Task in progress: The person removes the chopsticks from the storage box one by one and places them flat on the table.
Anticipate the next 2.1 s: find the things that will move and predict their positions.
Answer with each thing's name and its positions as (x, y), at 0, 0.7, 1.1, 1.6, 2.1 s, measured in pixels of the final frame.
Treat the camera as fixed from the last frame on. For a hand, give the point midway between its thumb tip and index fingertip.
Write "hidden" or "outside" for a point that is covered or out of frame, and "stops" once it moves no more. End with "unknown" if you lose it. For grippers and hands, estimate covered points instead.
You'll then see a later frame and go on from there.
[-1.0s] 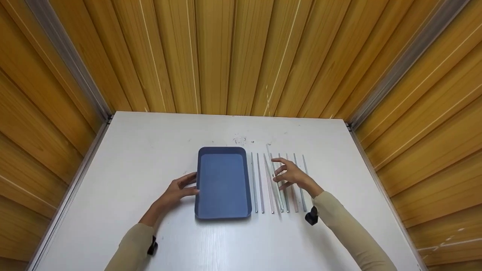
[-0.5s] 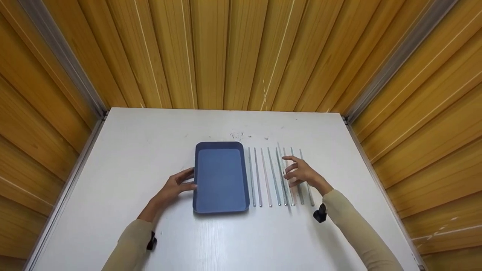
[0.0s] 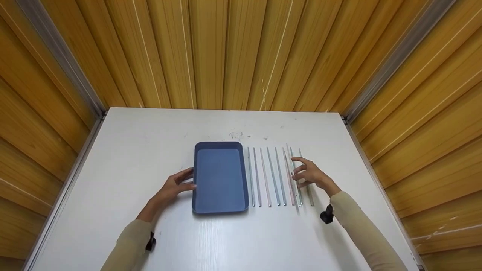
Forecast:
pale green chopstick: (292, 175) (300, 175) (305, 179) (313, 179) (315, 177)
right hand: (296, 170) (304, 170) (309, 172) (316, 175) (319, 175)

